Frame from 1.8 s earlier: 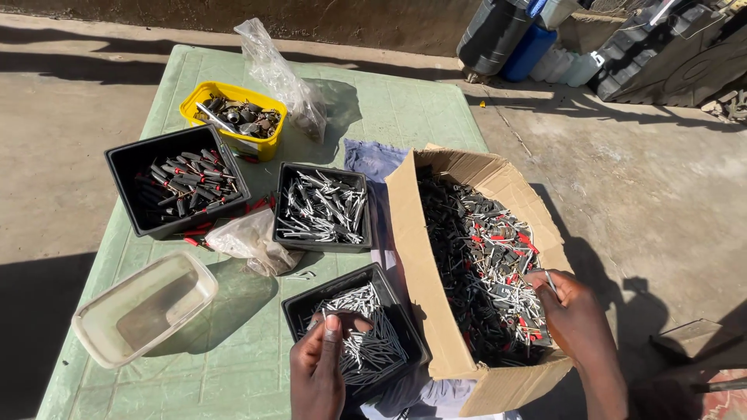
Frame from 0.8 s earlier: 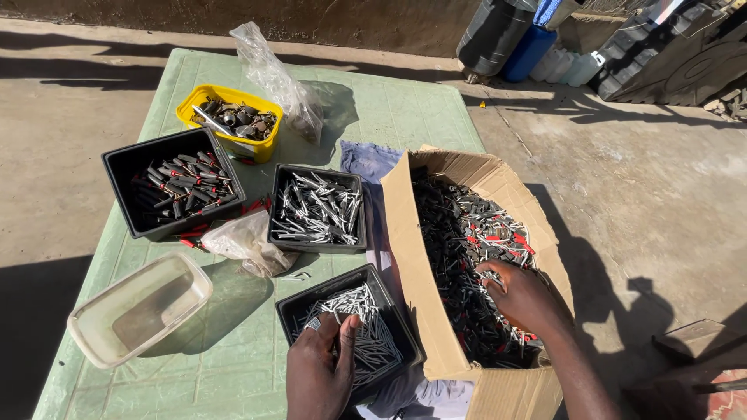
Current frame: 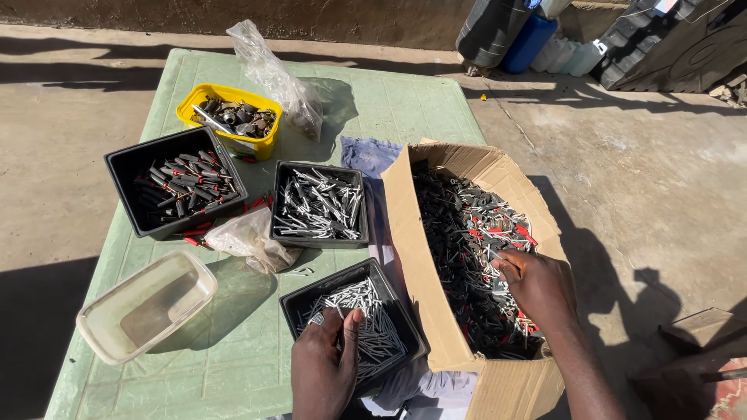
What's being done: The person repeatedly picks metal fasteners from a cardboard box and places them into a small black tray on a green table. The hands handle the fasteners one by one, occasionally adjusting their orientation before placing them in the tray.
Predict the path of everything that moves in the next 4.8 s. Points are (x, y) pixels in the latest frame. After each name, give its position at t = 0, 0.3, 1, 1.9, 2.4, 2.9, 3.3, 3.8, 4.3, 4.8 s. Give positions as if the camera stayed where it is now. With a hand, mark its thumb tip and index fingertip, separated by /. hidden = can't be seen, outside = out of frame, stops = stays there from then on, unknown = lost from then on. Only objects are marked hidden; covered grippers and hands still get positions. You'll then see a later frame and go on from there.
short grey metal rod: (502, 261) (482, 253) (504, 244) (386, 322) (361, 351) (382, 339) (387, 334) (393, 328) (395, 311) hidden
black sleeve with metal pins: hidden hidden (481, 272) (325, 323) (331, 322) (303, 324) stops
left hand: (356, 315)/(339, 342) (356, 317)/(353, 329) (334, 312)/(354, 321) (312, 301)/(328, 321) (319, 304)/(338, 324) (291, 310)/(313, 325) (289, 307)/(311, 322) (288, 307)/(311, 321) (287, 306)/(308, 322) (286, 306)/(304, 332)
right hand: (496, 261)/(500, 257) (479, 264)/(488, 265) (491, 253)/(498, 256) (355, 329)/(355, 320) (343, 351)/(347, 338) (374, 350)/(375, 350) (384, 353)/(376, 347) (371, 330)/(385, 317) (378, 311)/(371, 303) (389, 345)/(387, 328)

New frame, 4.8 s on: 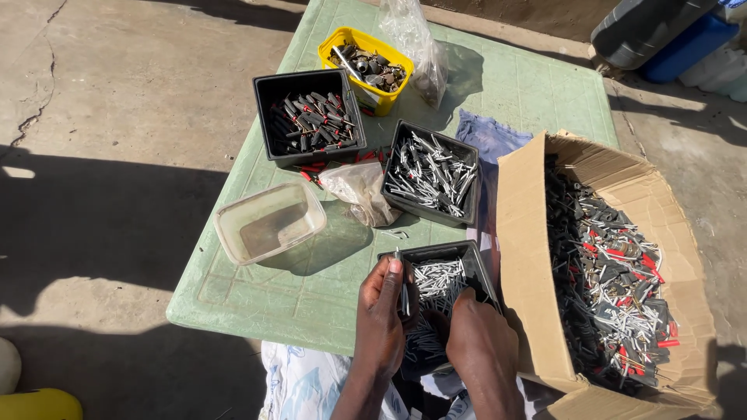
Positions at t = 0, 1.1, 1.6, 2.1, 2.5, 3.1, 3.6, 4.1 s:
short grey metal rod: hidden (481, 305) (485, 312) (490, 320) (473, 316) (474, 320) (469, 311) (470, 323)
black sleeve with metal pins: (403, 283) (400, 285) (397, 286) (409, 285) (427, 288) (440, 300) (432, 295) (442, 296)
left hand: (395, 260)/(404, 289) (394, 258)/(404, 288) (392, 259)/(398, 289) (398, 260)/(416, 287) (419, 268)/(436, 293) (433, 276)/(450, 308) (426, 274)/(442, 302) (434, 278)/(448, 306)
right hand: (465, 330)/(466, 313) (456, 296)/(465, 311) (479, 330)/(470, 326) (479, 321)/(470, 328) (460, 319)/(454, 333) (453, 318)/(455, 322) (454, 315)/(449, 317) (459, 318)/(465, 329)

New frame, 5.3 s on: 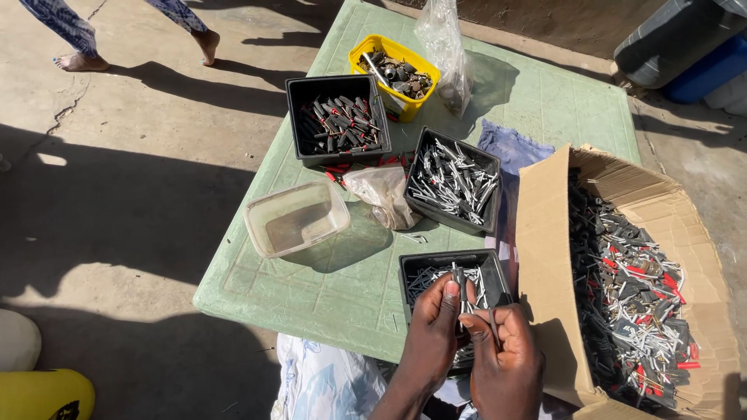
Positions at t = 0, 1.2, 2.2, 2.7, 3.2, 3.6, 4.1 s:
short grey metal rod: (494, 327) (491, 326) (493, 323) (493, 322) (501, 328) (508, 334) (501, 341)
black sleeve with metal pins: (460, 292) (470, 294) (421, 283) (425, 281) (423, 281) (427, 277) (447, 289)
left hand: (457, 279)/(472, 307) (467, 288)/(478, 313) (414, 270)/(434, 295) (416, 270)/(437, 288) (412, 266)/(434, 286) (424, 269)/(443, 287) (439, 276)/(460, 289)
right hand: (467, 317)/(473, 324) (478, 316)/(483, 327) (488, 335)/(480, 336) (476, 319)/(480, 319) (469, 300)/(461, 285) (480, 317)/(474, 310) (483, 318)/(474, 315)

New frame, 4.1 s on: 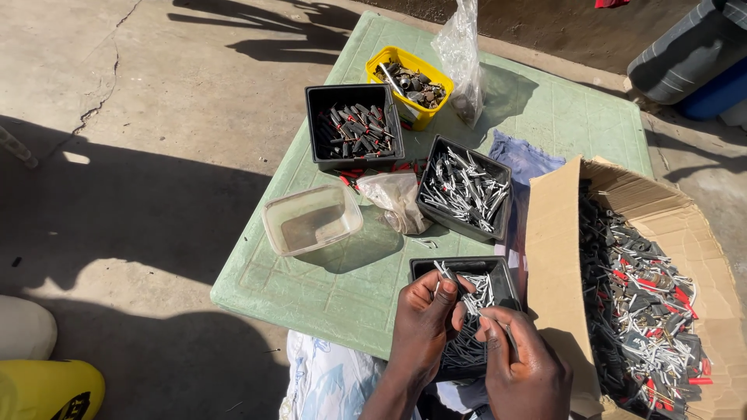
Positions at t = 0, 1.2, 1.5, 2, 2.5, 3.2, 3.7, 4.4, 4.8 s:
short grey metal rod: (510, 342) (514, 337) (515, 335) (527, 339) (522, 343) (499, 340) (512, 298) (540, 313) (522, 359)
thin silver pin: hidden hidden hidden hidden hidden hidden hidden (438, 304) (446, 319)
black sleeve with metal pins: (458, 289) (463, 295) (463, 294) (478, 304) (474, 302) (475, 303) (481, 266) hidden hidden
left hand: (451, 276)/(471, 290) (464, 290)/(477, 306) (465, 292)/(478, 312) (481, 296)/(490, 315) (473, 293)/(480, 304) (471, 289)/(467, 308) (443, 271)/(467, 261) (432, 273)/(459, 261) (427, 277)/(460, 256)
right hand: (493, 319)/(484, 316) (478, 313)/(490, 336) (479, 311)/(486, 329) (491, 317)/(494, 298) (483, 321)/(493, 305) (471, 317)/(479, 305) (483, 277)/(486, 267) (522, 275)/(503, 272) (486, 332)/(488, 321)

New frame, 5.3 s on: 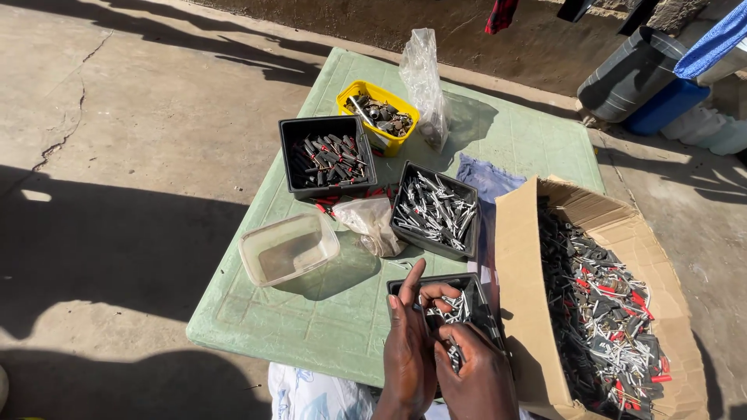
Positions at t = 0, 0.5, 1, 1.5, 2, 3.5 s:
short grey metal rod: (506, 373) (516, 378) (515, 381) (515, 380) (517, 385) hidden
thin silver pin: (427, 327) (467, 333) (464, 335) (462, 337) (463, 332) (424, 309)
left hand: (389, 299)/(423, 261) (436, 315)/(418, 265) (441, 306)/(431, 280) (445, 306)/(440, 304) (436, 302)/(435, 305) (410, 290)/(407, 295)
right hand: (440, 346)/(436, 340) (479, 358)/(482, 344) (480, 356)/(477, 351) (483, 353)/(479, 349) (482, 358)/(478, 354) (448, 354)/(446, 348)

